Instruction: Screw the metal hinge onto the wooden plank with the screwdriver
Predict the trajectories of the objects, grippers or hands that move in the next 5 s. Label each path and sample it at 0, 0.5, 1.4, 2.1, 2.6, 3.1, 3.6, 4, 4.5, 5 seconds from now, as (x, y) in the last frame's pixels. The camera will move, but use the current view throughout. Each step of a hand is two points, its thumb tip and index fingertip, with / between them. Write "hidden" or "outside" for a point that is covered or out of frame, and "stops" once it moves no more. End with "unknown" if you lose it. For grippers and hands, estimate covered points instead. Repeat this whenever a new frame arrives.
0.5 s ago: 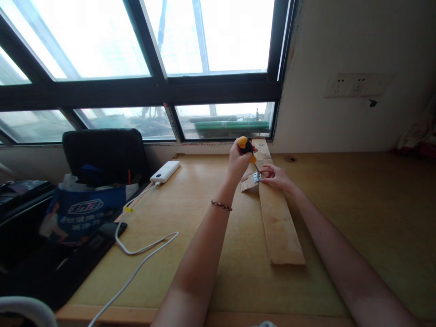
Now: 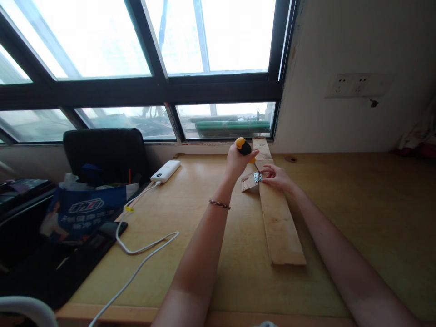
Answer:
left hand: (258, 153)/(245, 148) (258, 158)/(249, 144) (241, 154)/(241, 147) (242, 158)/(244, 149) (244, 159)/(246, 149) (241, 157)/(243, 147) (249, 158)/(251, 149) (254, 158)/(255, 150) (262, 151)/(248, 146) (252, 154)/(250, 145)

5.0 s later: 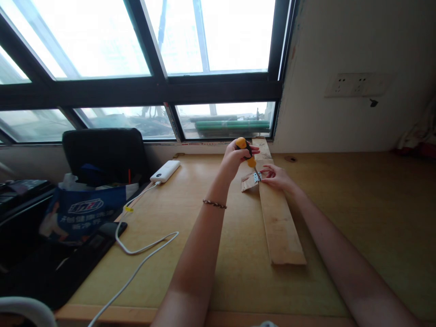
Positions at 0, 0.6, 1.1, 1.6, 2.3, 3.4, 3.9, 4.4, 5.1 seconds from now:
yellow and black screwdriver: (248, 155) (263, 163) (274, 163) (280, 189) (278, 215) (337, 199) (339, 200) (348, 204) (348, 205)
left hand: (252, 154)/(250, 145) (264, 170)/(274, 164) (279, 172)/(289, 168) (283, 211)/(293, 207) (271, 231)/(285, 232) (230, 200)/(231, 197) (240, 201)/(240, 199) (242, 194)/(244, 195) (243, 187)/(248, 190)
right hand: (262, 180)/(262, 166) (262, 180)/(262, 170) (262, 180)/(263, 171) (262, 180)/(263, 168) (275, 208)/(265, 209) (330, 200)/(334, 201) (334, 202)/(338, 202) (323, 195)/(333, 189) (263, 192)/(265, 174)

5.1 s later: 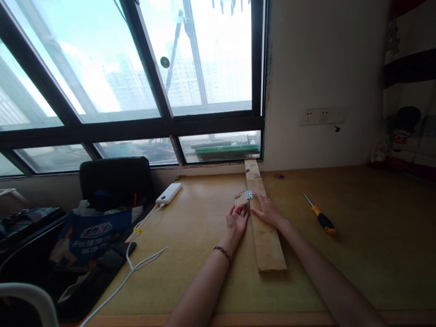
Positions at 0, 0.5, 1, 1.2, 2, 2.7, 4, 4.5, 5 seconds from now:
small wooden block with metal hinge: (241, 200) (239, 197) (238, 193) (240, 192) (256, 193) (256, 191) (253, 189) (239, 192) (239, 200)
left hand: (236, 204)/(239, 207) (237, 205)/(238, 207) (238, 204)/(240, 203) (242, 204)/(244, 204) (251, 209)/(252, 208) (251, 208)/(251, 203) (251, 208)/(249, 197) (243, 203)/(240, 195) (232, 203)/(236, 201)
right hand: (252, 208)/(253, 192) (255, 208)/(254, 195) (256, 208)/(256, 195) (257, 208)/(257, 194) (266, 205)/(266, 187) (264, 207)/(257, 193) (263, 198)/(264, 183) (251, 205)/(247, 189) (266, 205)/(263, 194)

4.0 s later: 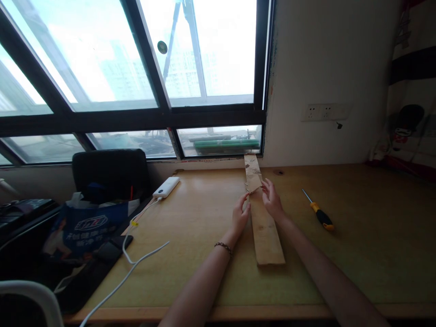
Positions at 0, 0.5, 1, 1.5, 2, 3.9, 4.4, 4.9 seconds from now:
small wooden block with metal hinge: (253, 184) (239, 187) (239, 196) (238, 191) (257, 189) stops
left hand: (251, 204)/(249, 193) (242, 199)/(240, 191) (231, 199)/(236, 197) (236, 199)/(237, 194) (255, 205)/(256, 196) (251, 208)/(249, 197) unknown
right hand: (264, 194)/(265, 179) (251, 201)/(248, 185) (266, 201)/(263, 190) (266, 201)/(262, 191) (267, 201)/(270, 184) (266, 150)/(268, 161) (265, 165)/(268, 174) (262, 188)/(261, 182)

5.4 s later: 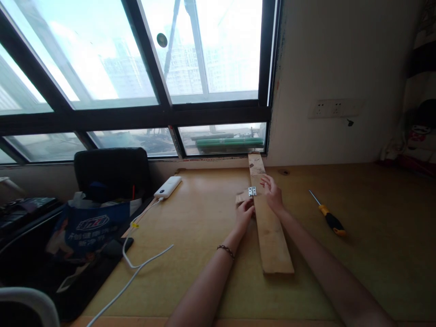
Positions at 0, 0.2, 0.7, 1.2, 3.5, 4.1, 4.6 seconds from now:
long wooden plank: (267, 212) (267, 212) (267, 212) (267, 212) (275, 211) (356, 181) (347, 163)
small wooden block with metal hinge: (243, 197) (244, 197) (244, 196) (242, 195) (251, 195) (323, 169) (320, 157)
left hand: (255, 207)/(255, 200) (252, 207)/(255, 209) (243, 202)/(242, 200) (240, 199)/(240, 196) (268, 226)/(267, 215) (358, 219)/(344, 201) (310, 229)/(306, 220)
right hand: (265, 184)/(263, 176) (266, 187)/(264, 183) (262, 189)/(257, 185) (250, 196)/(249, 189) (287, 222)/(282, 229) (373, 210)/(367, 210) (364, 190)/(360, 191)

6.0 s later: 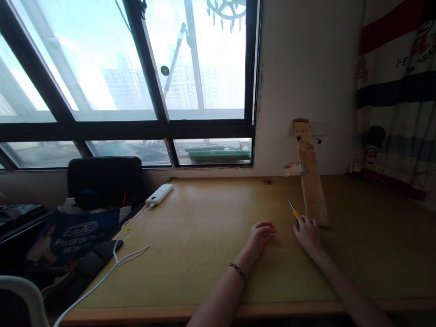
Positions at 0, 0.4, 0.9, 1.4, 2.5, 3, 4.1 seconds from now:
left hand: (269, 228)/(271, 224) (261, 230)/(261, 223) unknown
right hand: (297, 224)/(296, 216) (293, 222)/(291, 217) (222, 216)/(219, 207) (222, 218)/(219, 212) (224, 216)/(220, 215) (224, 216)/(221, 213) (229, 217)/(227, 217)

